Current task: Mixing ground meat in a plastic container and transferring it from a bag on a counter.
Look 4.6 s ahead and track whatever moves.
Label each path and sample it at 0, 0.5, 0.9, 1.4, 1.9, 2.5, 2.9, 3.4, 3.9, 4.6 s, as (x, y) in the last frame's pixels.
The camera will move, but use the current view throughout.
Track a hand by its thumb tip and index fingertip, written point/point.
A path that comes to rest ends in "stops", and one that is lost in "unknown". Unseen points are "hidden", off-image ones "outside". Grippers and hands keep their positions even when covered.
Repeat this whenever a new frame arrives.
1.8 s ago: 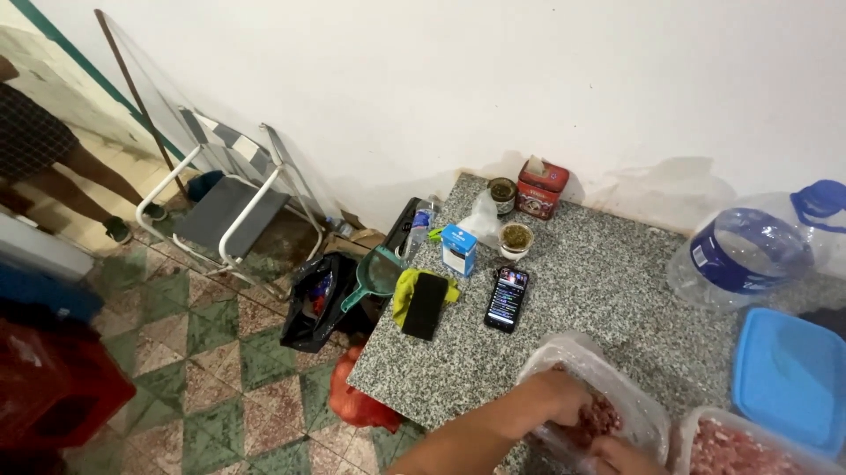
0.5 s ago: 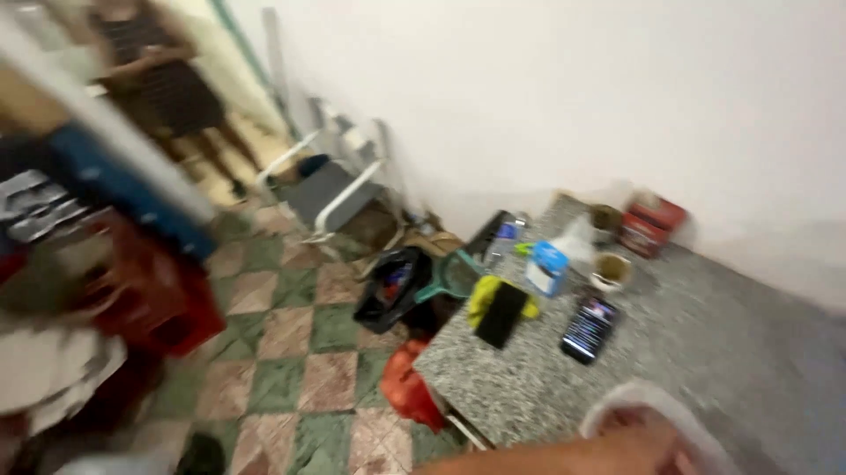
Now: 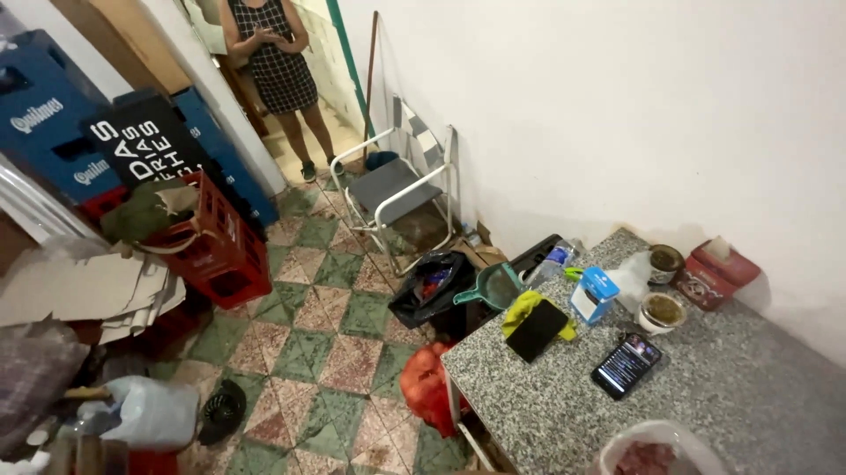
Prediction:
right hand: (616, 446)/(617, 438) outside outside outside outside outside outside outside outside outside

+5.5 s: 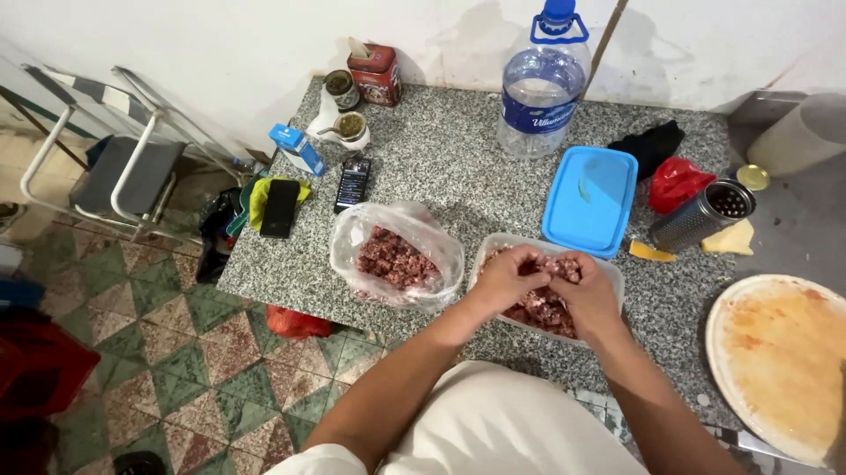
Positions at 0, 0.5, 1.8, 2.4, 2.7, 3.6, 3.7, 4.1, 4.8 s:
left hand: (545, 284)/(544, 267) (549, 290)/(543, 264) (541, 290)/(545, 271) (538, 288)/(543, 266) (537, 283)/(538, 272) (532, 285)/(540, 276) (529, 285)/(538, 277) (535, 297)/(537, 283) (524, 277)/(533, 270)
right hand: (540, 279)/(554, 258) (537, 271)/(551, 253) (541, 283)/(556, 268) (538, 281)/(551, 264) (537, 290)/(546, 268) (538, 295)/(544, 280) (540, 297)/(549, 283) (538, 296)/(543, 271) (552, 292)/(552, 285)

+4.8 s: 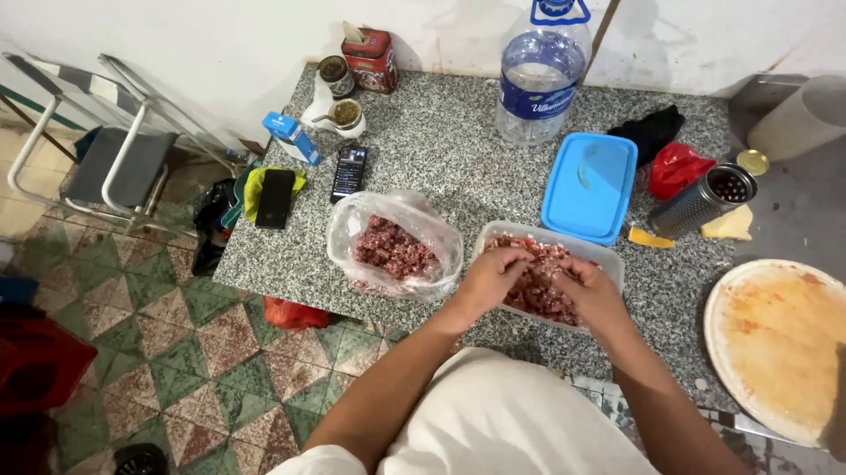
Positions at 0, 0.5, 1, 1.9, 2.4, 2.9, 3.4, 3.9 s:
left hand: (525, 264)/(534, 258) (514, 265)/(526, 257) (540, 272)/(541, 263) (546, 263)/(540, 256) (519, 273)/(518, 268) (518, 266)/(530, 267) (548, 280)/(550, 262) (526, 267)/(529, 272)
right hand: (552, 279)/(553, 272) (553, 295)/(555, 271) (549, 282)/(554, 268) (550, 272)/(550, 255) (576, 276)/(578, 263) (593, 285)/(590, 261) (544, 268)/(552, 260) (549, 277)/(547, 267)

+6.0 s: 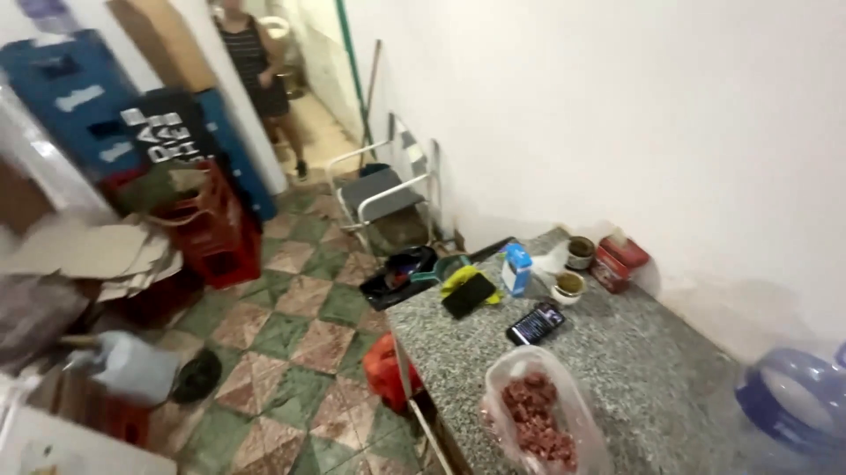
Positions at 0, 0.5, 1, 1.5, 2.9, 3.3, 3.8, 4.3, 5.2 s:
handful of ground meat: (535, 417) (535, 417) (535, 417) (524, 410) (523, 398) (534, 388) (619, 402) outside outside
clear plastic bag of meat: (542, 414) (542, 414) (545, 411) (539, 404) (531, 396) stops

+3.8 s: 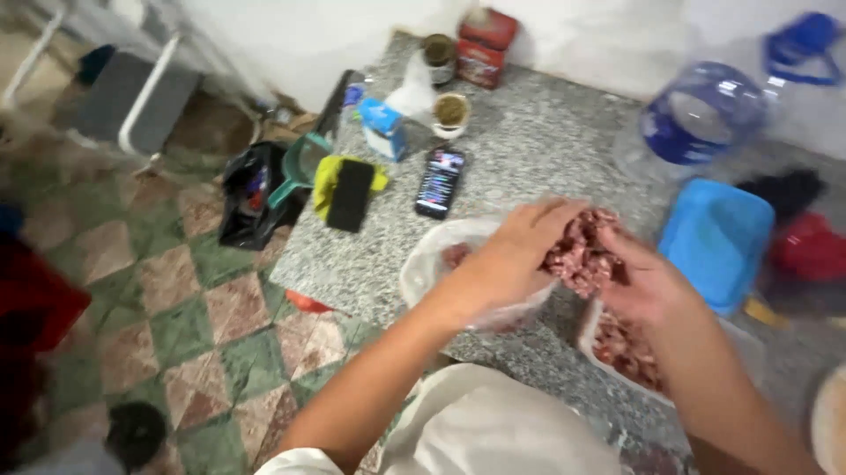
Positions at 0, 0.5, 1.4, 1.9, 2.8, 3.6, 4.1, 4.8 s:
handful of ground meat: (582, 251) (694, 341) (688, 340) (676, 351) (673, 342) (674, 340) (671, 348) (692, 351)
left hand: (552, 277)/(586, 198) (700, 369)/(720, 315) (702, 360)/(715, 322) (681, 341)/(689, 323) (703, 354)/(706, 335) (694, 358)/(703, 334) (675, 349)/(670, 324) (703, 367)/(722, 348)
right hand: (586, 266)/(566, 224) (702, 347)/(717, 325) (724, 360)/(722, 338) (766, 394)/(753, 353) (706, 376)/(707, 349) (715, 372)/(714, 340) (756, 372)/(757, 356) (736, 382)/(734, 342)

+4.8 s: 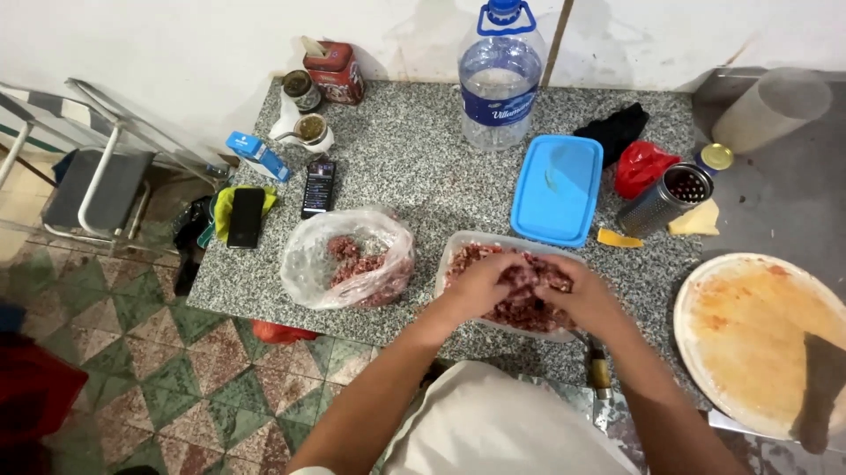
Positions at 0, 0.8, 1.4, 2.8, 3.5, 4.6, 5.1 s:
handful of ground meat: (531, 280) (523, 284) (524, 283) (519, 279) (521, 283) (520, 281) (501, 274)
left hand: (508, 284)/(525, 264) (498, 279)/(487, 273) (487, 271)/(504, 259) (498, 267)/(504, 257) (503, 296)/(504, 293) (493, 273)/(504, 260) (492, 269)/(496, 259)
right hand: (527, 288)/(534, 257) (534, 268)/(547, 258) (533, 266)/(541, 259) (535, 278)/(527, 267) (542, 310)/(538, 277) (544, 287)/(534, 269) (507, 272)/(507, 259)

